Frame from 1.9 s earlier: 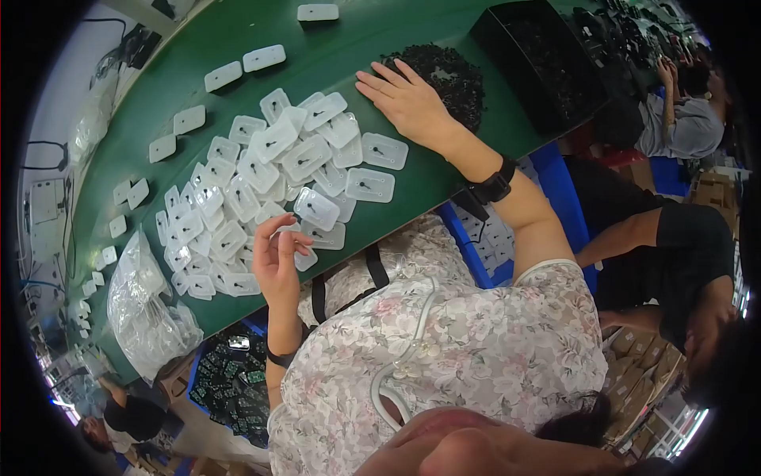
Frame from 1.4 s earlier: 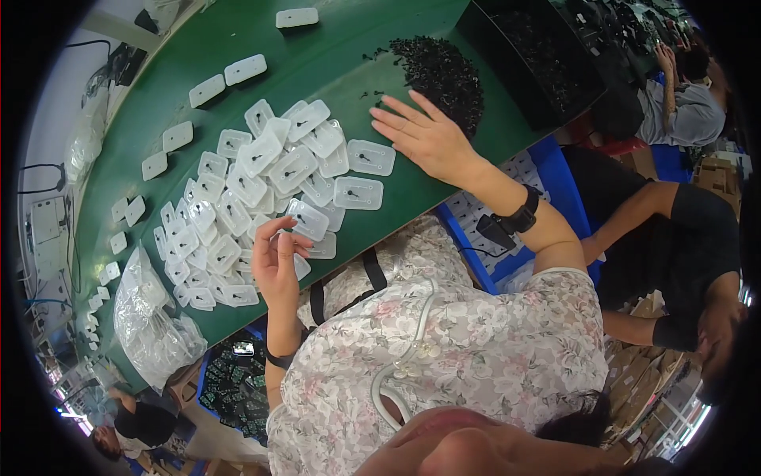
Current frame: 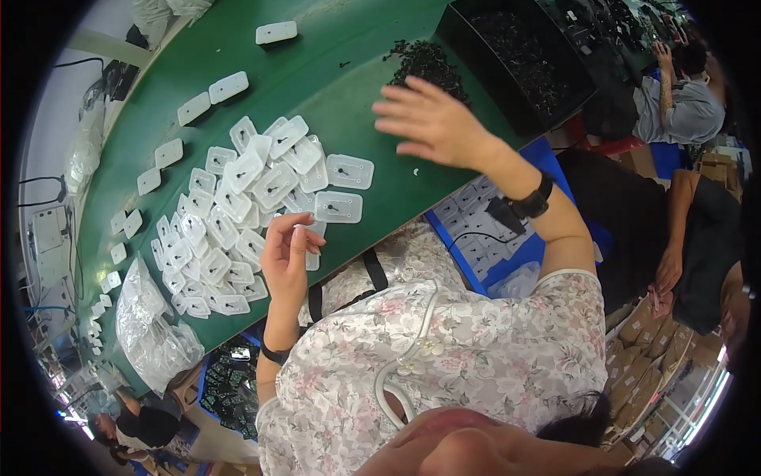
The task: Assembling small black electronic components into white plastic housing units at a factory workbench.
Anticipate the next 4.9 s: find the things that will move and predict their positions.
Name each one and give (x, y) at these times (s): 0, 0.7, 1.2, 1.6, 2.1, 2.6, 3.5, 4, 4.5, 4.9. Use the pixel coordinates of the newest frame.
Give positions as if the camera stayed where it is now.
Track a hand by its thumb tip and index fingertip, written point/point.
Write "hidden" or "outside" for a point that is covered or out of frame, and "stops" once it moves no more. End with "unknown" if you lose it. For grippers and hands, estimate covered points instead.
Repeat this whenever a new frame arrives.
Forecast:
translucent white plastic housing: hidden hidden hidden hidden hidden (183, 304) (247, 238) (247, 241) (272, 251) (287, 248)
small black pin component: hidden hidden hidden hidden hidden (306, 141) (248, 252) (253, 254) (274, 253) (287, 251)
right hand: (404, 145)/(383, 122) (424, 93)/(428, 87) (450, 63)/(454, 62) (460, 46)/(467, 45) (472, 49)/(466, 39) (318, 132)/(311, 113) (267, 241)/(264, 235) (266, 246)/(264, 235) (283, 250)/(280, 231) (295, 257)/(303, 246)

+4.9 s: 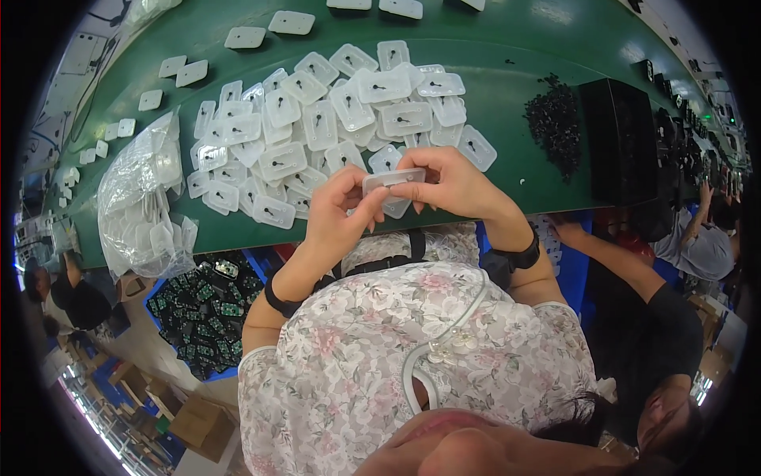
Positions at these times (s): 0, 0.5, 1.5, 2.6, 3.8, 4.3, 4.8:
translucent white plastic housing: (394, 180) (417, 121) (424, 111) stops
translucent white plastic housing: hidden hidden hidden (348, 156) (378, 200) (356, 170) (363, 168)
small black pin component: (394, 182) (412, 122) (420, 112) stops
small black pin component: hidden hidden hidden (479, 67) (371, 178) (362, 169) (357, 176)
left hand: (381, 190)/(379, 190) (351, 173)/(340, 138) (176, 218)/(162, 220) (333, 168)/(332, 145) (369, 184)/(370, 183) (354, 182)/(351, 167) (358, 186)/(354, 174)
right hand: (396, 193)/(404, 186) (427, 130)/(431, 118) (506, 84)/(507, 77) (483, 76)/(483, 69) (386, 175)/(384, 168) (378, 173)/(381, 166) (370, 178)/(376, 175)

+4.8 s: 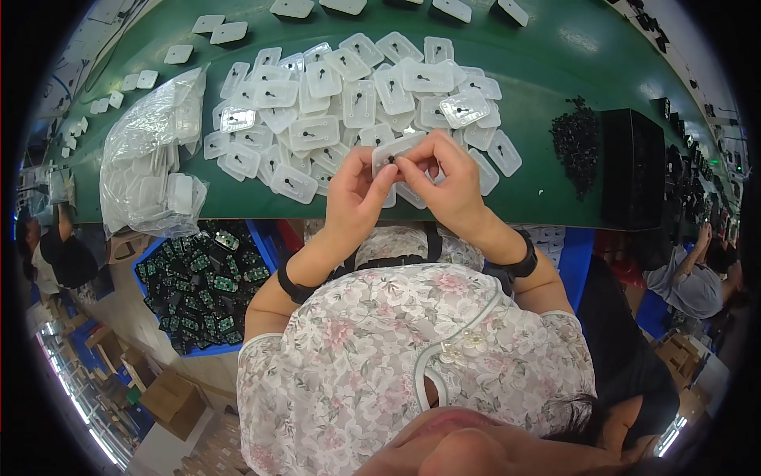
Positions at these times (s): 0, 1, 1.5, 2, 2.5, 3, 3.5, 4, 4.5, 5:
translucent white plastic housing: (398, 152) (403, 168) (393, 151) (401, 146) (395, 157) (399, 151) (403, 156) (413, 170) (425, 106) (428, 81)
small black pin component: (391, 159) (396, 175) (387, 161) (394, 163) (394, 158) (389, 158) (394, 163) (404, 173) (412, 105) (433, 77)
left hand: (390, 170)/(388, 157) (391, 177)/(394, 172) (381, 167)/(383, 163) (383, 165)/(390, 153) (379, 172)/(393, 152) (387, 168)/(387, 147) (391, 172)/(391, 157) (394, 177)/(398, 163) (346, 149)/(332, 114) (173, 183)/(171, 179)
right hand: (404, 163)/(411, 161) (405, 182)/(413, 162) (402, 170)/(408, 155) (411, 161)/(413, 156) (410, 164)/(411, 156) (411, 166)/(417, 160) (405, 173)/(412, 168) (414, 177)/(425, 164) (436, 113)/(440, 96) (448, 80)/(452, 65)

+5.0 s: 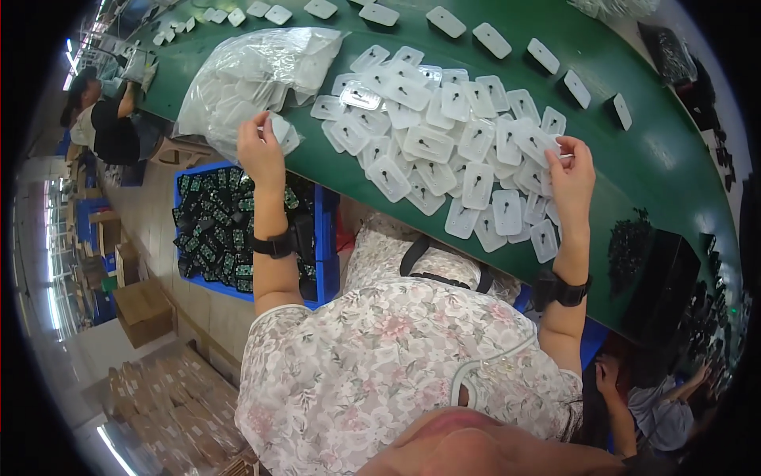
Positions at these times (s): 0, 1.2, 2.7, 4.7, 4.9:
translucent white plastic housing: hidden hidden (470, 189) (509, 204) (505, 215)
small black pin component: hidden (636, 204) (534, 208) (503, 208) (504, 218)
left hand: (270, 118)/(269, 113) (263, 83)/(256, 80) (472, 161)/(477, 147) (489, 205)/(489, 201) (486, 214)/(486, 210)
right hand: (550, 151)/(558, 140) (641, 203)/(646, 203) (529, 208)/(529, 205) (514, 211)/(530, 203) (498, 221)/(512, 210)

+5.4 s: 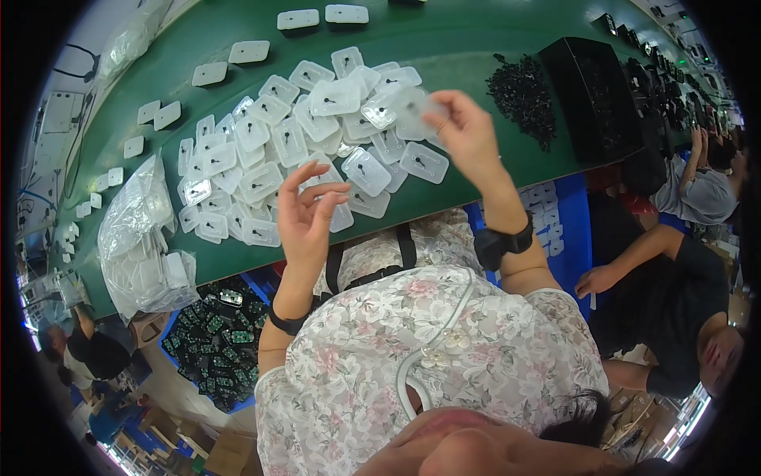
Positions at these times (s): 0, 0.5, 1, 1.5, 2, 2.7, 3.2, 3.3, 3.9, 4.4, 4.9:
translucent white plastic housing: (415, 114) (443, 91) stops
translucent white plastic housing: hidden hidden hidden hidden hidden hidden hidden hidden hidden (312, 170) (337, 163)
small black pin component: (413, 108) (440, 89) stops
small black pin component: hidden hidden hidden hidden hidden (485, 70) (474, 87) (477, 91) (460, 94) (330, 166) (336, 177)
left hand: (334, 193)/(318, 165) (263, 208)/(254, 194) (164, 249)/(157, 249) (174, 238)/(168, 243) (177, 227)/(162, 222) (183, 240)/(169, 235) (163, 245)/(160, 244) (166, 255)/(162, 253) (190, 251)/(173, 242) (300, 193)/(303, 185) (335, 185)/(338, 176)
right hand: (425, 121)/(427, 110) (478, 75)/(489, 64) (529, 67)/(537, 68) (543, 63)/(549, 64) (535, 61)/(538, 62) (490, 68)/(491, 66) (476, 82)/(478, 80) (479, 84)/(480, 82) (462, 89)/(463, 88) (344, 165)/(345, 159) (348, 174)/(354, 167)

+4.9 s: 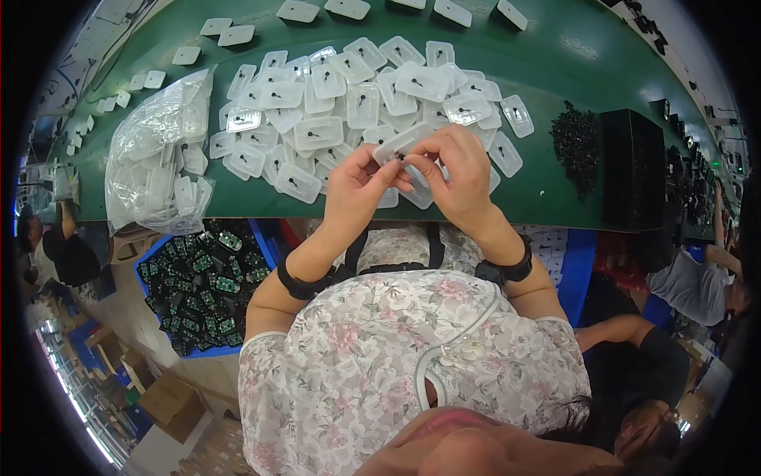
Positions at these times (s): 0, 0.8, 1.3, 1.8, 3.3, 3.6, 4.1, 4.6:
translucent white plastic housing: (403, 144) (403, 151) (415, 178) (526, 127) (514, 116) stops
translucent white plastic housing: hidden hidden hidden hidden hidden hidden (191, 164) (209, 143)
small black pin component: (400, 156) (401, 160) (413, 181) (521, 122) (514, 115) (514, 115) (514, 115) hidden
small black pin component: hidden hidden hidden hidden (573, 99) (551, 102) (533, 115) (491, 119)
left hand: (395, 163)/(399, 156) (397, 168)/(395, 161) (401, 189)/(402, 185) (377, 176)/(374, 144) (192, 164)/(188, 143) (189, 165)/(189, 144) (188, 165)/(187, 147) (207, 145)/(200, 131)
right hand: (414, 157)/(423, 153) (406, 157)/(419, 150) (421, 187)/(430, 173) (535, 134)/(539, 129) (578, 102)/(577, 94) (556, 104)/(554, 99) (537, 114)/(539, 115) (499, 125)/(500, 120)

